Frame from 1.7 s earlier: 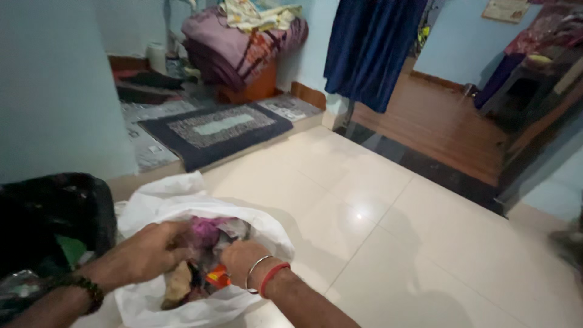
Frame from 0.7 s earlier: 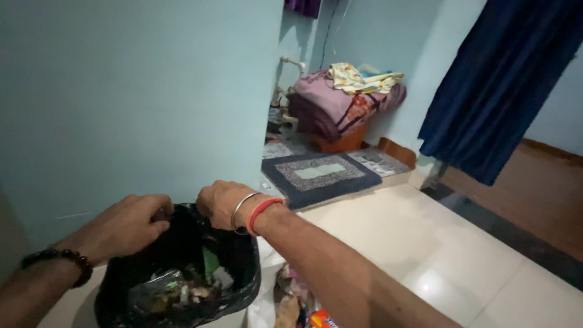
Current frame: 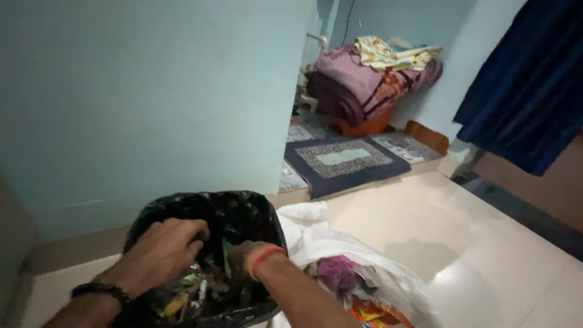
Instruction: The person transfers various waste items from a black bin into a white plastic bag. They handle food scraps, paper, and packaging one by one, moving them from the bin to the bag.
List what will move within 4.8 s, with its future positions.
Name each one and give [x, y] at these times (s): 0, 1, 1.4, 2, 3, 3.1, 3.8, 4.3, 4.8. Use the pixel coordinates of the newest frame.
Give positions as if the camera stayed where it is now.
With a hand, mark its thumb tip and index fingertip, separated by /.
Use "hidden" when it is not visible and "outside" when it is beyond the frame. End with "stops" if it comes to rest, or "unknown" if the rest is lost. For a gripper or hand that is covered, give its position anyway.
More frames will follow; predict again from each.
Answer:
crumpled white paper: hidden [227, 268] [225, 239] [242, 230] [305, 326] stops
left hand: [199, 244]/[201, 239] [191, 240]/[193, 235] [207, 218]/[202, 209] [230, 216]/[229, 218] [329, 298]/[323, 285] [328, 295]/[321, 276] [287, 208]/[278, 196] [155, 262]/[164, 236] [167, 261]/[172, 243]
right hand: [240, 268]/[236, 263] [230, 255]/[219, 257] [238, 231]/[231, 229] [257, 229]/[254, 224] [362, 279]/[354, 275] [366, 284]/[358, 277] [325, 245]/[315, 240] [232, 263]/[226, 248] [207, 298]/[199, 281]

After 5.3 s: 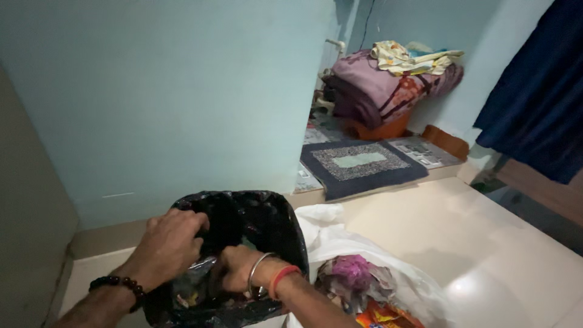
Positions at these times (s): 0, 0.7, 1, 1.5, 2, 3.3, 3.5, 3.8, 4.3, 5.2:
black tag with white label: hidden [245, 227] [276, 216] [351, 265] [341, 313] [332, 311] stops
long green paper scrap: [250, 260] [250, 260] [250, 260] [250, 260] [250, 260] [250, 260] [250, 260] hidden hidden [274, 230]
left hand: [198, 243]/[202, 229] [234, 219]/[222, 214] [258, 194]/[245, 204] [345, 249]/[330, 245] [345, 261]/[332, 254] [226, 208]/[220, 209] [228, 223]/[222, 225] [227, 227]/[222, 224] [226, 235]/[220, 228] [254, 215]/[249, 208]
right hand: [229, 284]/[217, 285] [276, 241]/[274, 233] [307, 238]/[307, 230] [379, 289]/[376, 281] [373, 310]/[373, 295] [255, 216]/[247, 209] [243, 242]/[238, 234] [248, 259]/[243, 244] [243, 278]/[248, 270] [285, 238]/[287, 227]

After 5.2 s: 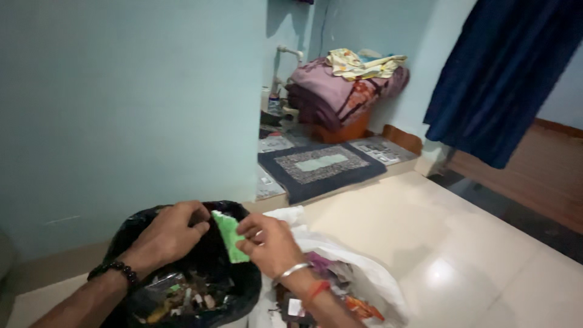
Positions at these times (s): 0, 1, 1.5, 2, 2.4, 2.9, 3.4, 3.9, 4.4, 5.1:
long green paper scrap: [230, 237] [307, 281] stops
small green paper scrap: hidden hidden [175, 284] [175, 284] [177, 279] [179, 273] [202, 231] [296, 288] [277, 280] [277, 280]
left hand: [208, 224]/[204, 218] [271, 247]/[269, 238] [175, 234]/[176, 226] [169, 261]/[173, 248] [173, 269]/[177, 262] [167, 250]/[172, 243] [196, 212]/[195, 206] [271, 241]/[271, 233] [261, 235]/[262, 228] [148, 228]/[152, 218]
right hand: [238, 243]/[240, 232] [319, 278]/[309, 277] [197, 238]/[180, 231] [192, 275]/[193, 269] [195, 300]/[191, 297] [186, 265]/[177, 262] [212, 225]/[205, 222] [307, 285]/[301, 280] [294, 260]/[288, 257] [167, 249]/[160, 251]

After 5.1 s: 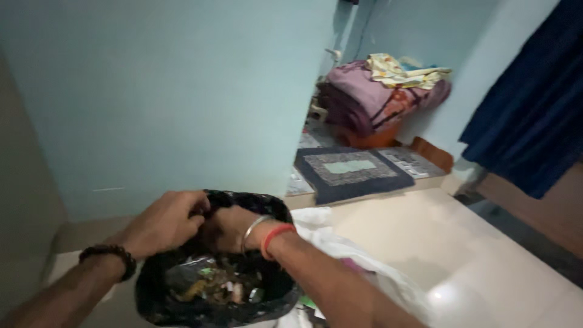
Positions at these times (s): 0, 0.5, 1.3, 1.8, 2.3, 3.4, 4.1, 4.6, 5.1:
banana peel: [193, 291] hidden hidden hidden [203, 272] [194, 284] [225, 239] [231, 231] [225, 222]
left hand: [200, 219]/[203, 209] [193, 244]/[195, 233] [192, 246]/[195, 237] [191, 246]/[196, 239] [192, 236]/[194, 232] [205, 229]/[211, 226] [223, 207]/[216, 220] [233, 216]/[230, 221] [241, 219]/[232, 208]
right hand: [214, 243]/[205, 244] [208, 304]/[210, 296] [202, 308]/[204, 302] [198, 300]/[200, 294] [221, 243]/[211, 241] [221, 280]/[215, 262] [247, 223]/[231, 218] [257, 206]/[247, 193] [259, 207]/[256, 202]

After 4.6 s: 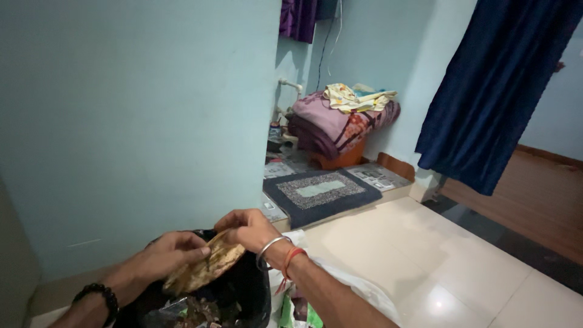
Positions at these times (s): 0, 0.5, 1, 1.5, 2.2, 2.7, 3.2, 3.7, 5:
banana peel: [206, 263] [199, 256] [222, 238] [299, 243] [334, 304] [312, 318] [307, 320] [303, 313] [303, 313]
left hand: [207, 250]/[206, 255] [213, 251]/[205, 243] [237, 222]/[231, 228] [299, 231]/[293, 237] [323, 287]/[313, 276] [316, 292]/[312, 284] [315, 294]/[309, 289] [275, 251]/[273, 247] [172, 266]/[174, 269]
right hand: [225, 237]/[216, 227] [227, 238]/[225, 234] [246, 224]/[247, 212] [323, 242]/[324, 232] [355, 310]/[353, 298] outside/[327, 323] outside/[314, 322] [332, 309]/[318, 290] [201, 265]/[190, 264]

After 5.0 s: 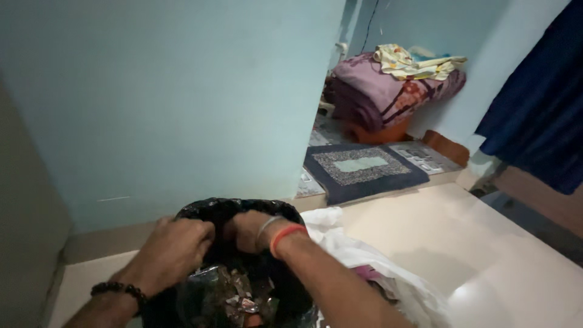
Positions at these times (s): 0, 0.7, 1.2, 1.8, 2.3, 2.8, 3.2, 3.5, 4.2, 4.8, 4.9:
small clay cup: [254, 321] [254, 321] [254, 321] hidden hidden [240, 292] [261, 259] [298, 250] [388, 306] [372, 302] [367, 299]
left hand: [207, 244]/[209, 247] [207, 253]/[205, 258] [204, 256]/[204, 266] [203, 257]/[205, 266] [201, 263]/[203, 265] [208, 258]/[210, 249] [226, 241]/[225, 234] [265, 237]/[265, 228] [376, 292]/[367, 280] [368, 304]/[366, 300] [368, 302]/[364, 298]
right hand: [239, 244]/[225, 240] [254, 319]/[256, 311] [250, 324]/[251, 321] [267, 326]/[262, 320] [237, 317]/[238, 309] [248, 275]/[226, 270] [262, 233]/[249, 243] [299, 221]/[289, 229] [384, 316]/[381, 288] [369, 303]/[374, 286] [368, 300]/[375, 284]

